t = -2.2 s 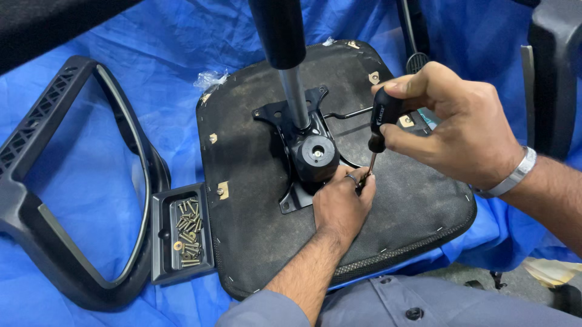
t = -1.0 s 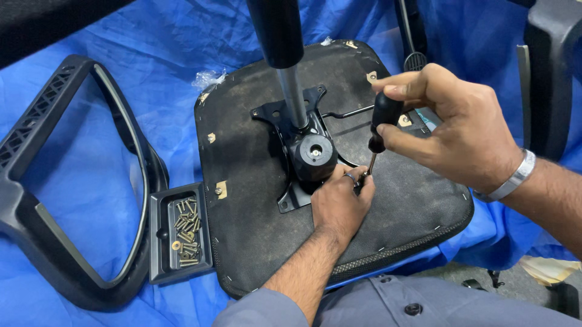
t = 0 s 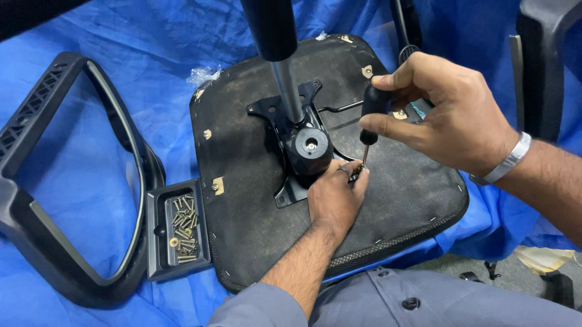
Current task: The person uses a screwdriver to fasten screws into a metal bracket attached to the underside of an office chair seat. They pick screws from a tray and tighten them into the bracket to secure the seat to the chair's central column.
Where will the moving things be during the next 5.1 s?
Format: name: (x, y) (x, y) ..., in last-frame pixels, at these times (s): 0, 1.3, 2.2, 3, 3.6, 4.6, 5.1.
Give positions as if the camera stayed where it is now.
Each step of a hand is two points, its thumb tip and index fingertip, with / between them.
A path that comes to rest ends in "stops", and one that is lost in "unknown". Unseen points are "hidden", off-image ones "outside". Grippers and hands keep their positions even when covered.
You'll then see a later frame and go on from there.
right hand: (371, 127)/(387, 88) (377, 119)/(407, 93) (365, 119)/(389, 91) (364, 124)/(388, 92) (373, 125)/(390, 90) (375, 121)/(391, 96) (374, 122)/(392, 89)

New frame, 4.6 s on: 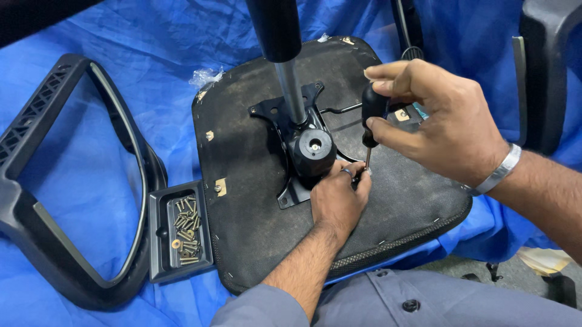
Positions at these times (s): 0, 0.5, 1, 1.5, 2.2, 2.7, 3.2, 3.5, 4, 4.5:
right hand: (376, 122)/(393, 97) (375, 123)/(393, 90) (378, 124)/(395, 94) (369, 122)/(392, 97) (376, 125)/(388, 93) (369, 127)/(385, 94) (363, 126)/(385, 93) (364, 127)/(387, 99) (375, 122)/(393, 92) (366, 122)/(391, 92)

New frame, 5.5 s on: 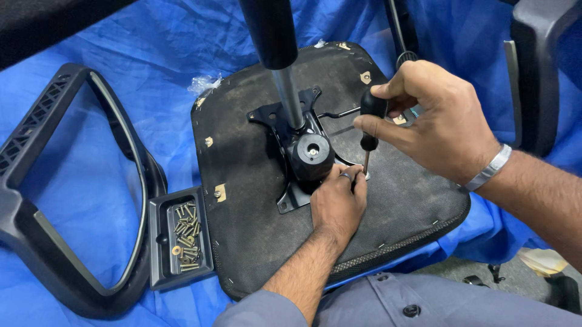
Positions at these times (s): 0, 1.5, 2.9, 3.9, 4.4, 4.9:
right hand: (362, 121)/(384, 93) (366, 131)/(379, 105) (359, 135)/(377, 106) (362, 131)/(379, 100) (369, 135)/(380, 107) (361, 127)/(380, 98)

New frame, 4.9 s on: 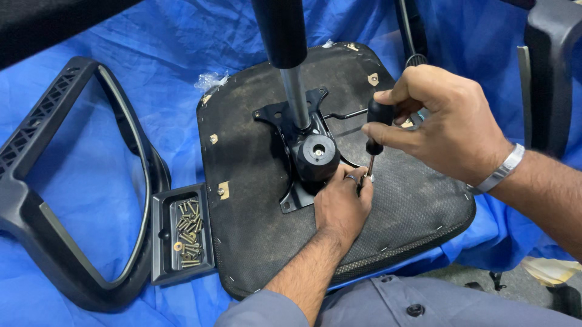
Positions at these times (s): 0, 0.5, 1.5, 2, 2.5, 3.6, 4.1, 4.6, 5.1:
right hand: (370, 128)/(390, 99) (370, 132)/(389, 100) (377, 138)/(392, 108) (376, 144)/(381, 110) (378, 143)/(388, 109) (381, 140)/(401, 98) (382, 132)/(411, 100) (385, 134)/(399, 107) (374, 139)/(399, 106)

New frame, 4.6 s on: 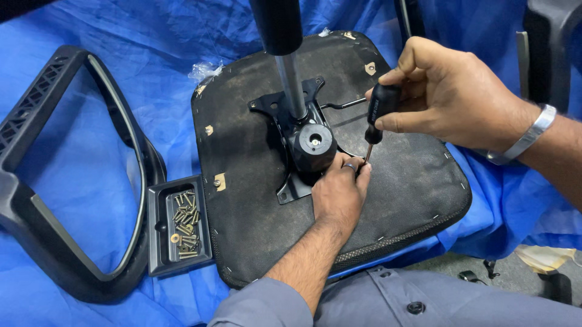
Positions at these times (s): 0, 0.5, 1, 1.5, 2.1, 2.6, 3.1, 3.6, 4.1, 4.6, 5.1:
black-handled screwdriver: (376, 124) (375, 124) (373, 117) (362, 126) (294, 148) (194, 169) (173, 162) (227, 179) (225, 183) stops
brass screw with washer: (365, 164) (364, 165) (363, 166) (362, 169) (349, 167) stops
brass washer: (175, 238) (175, 238) (175, 238) (175, 238) (175, 238) (165, 237) (157, 236) (150, 235) (155, 230) (160, 224) (183, 193)
left hand: (369, 168)/(360, 165) (369, 170)/(361, 164) (369, 168)/(361, 163) (367, 172)/(358, 169) (304, 211)/(298, 207) (164, 227)/(159, 220) (143, 232)/(139, 222) (152, 235)/(150, 226) (149, 236)/(150, 234) (157, 223)/(167, 219) (163, 224)/(155, 232)
right hand: (384, 119)/(398, 90) (373, 124)/(398, 89) (366, 109)/(394, 72) (350, 121)/(372, 90) (288, 128)/(314, 82) (176, 150)/(184, 109) (186, 164)/(157, 99) (214, 166)/(220, 133) (163, 201)/(161, 190) (164, 224)/(173, 222) (186, 188)/(195, 194)

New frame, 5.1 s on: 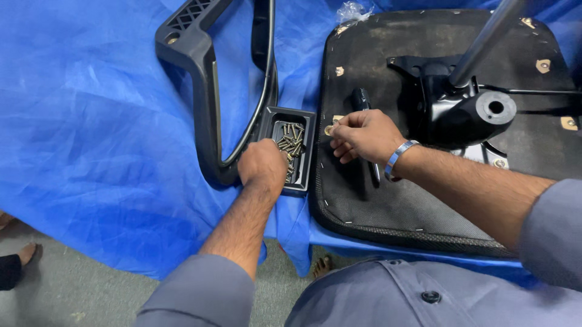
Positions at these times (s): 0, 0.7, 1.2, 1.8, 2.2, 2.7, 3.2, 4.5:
black-handled screwdriver: (368, 136) (368, 136) (368, 136) (368, 136) (368, 136) (368, 136) (368, 136) (460, 69)
brass washer: (329, 131) (334, 131) (349, 127) (389, 119) (409, 119) (410, 128) hidden (408, 157)
brass screw: hidden hidden hidden (363, 125) (378, 125) (383, 131) (378, 139) (387, 158)
left hand: (284, 154)/(272, 157) (289, 150)/(284, 154) (290, 150)/(277, 155) (355, 119)/(361, 136) (372, 120)/(374, 137) (380, 126)/(389, 127) (376, 135)/(379, 141) (389, 158)/(388, 153)
right hand: (331, 128)/(333, 137) (334, 131)/(336, 139) (344, 127)/(342, 134) (380, 117)/(372, 125) (395, 119)/(387, 126) (391, 131)/(388, 139) (408, 115)/(406, 107) (440, 74)/(438, 57)

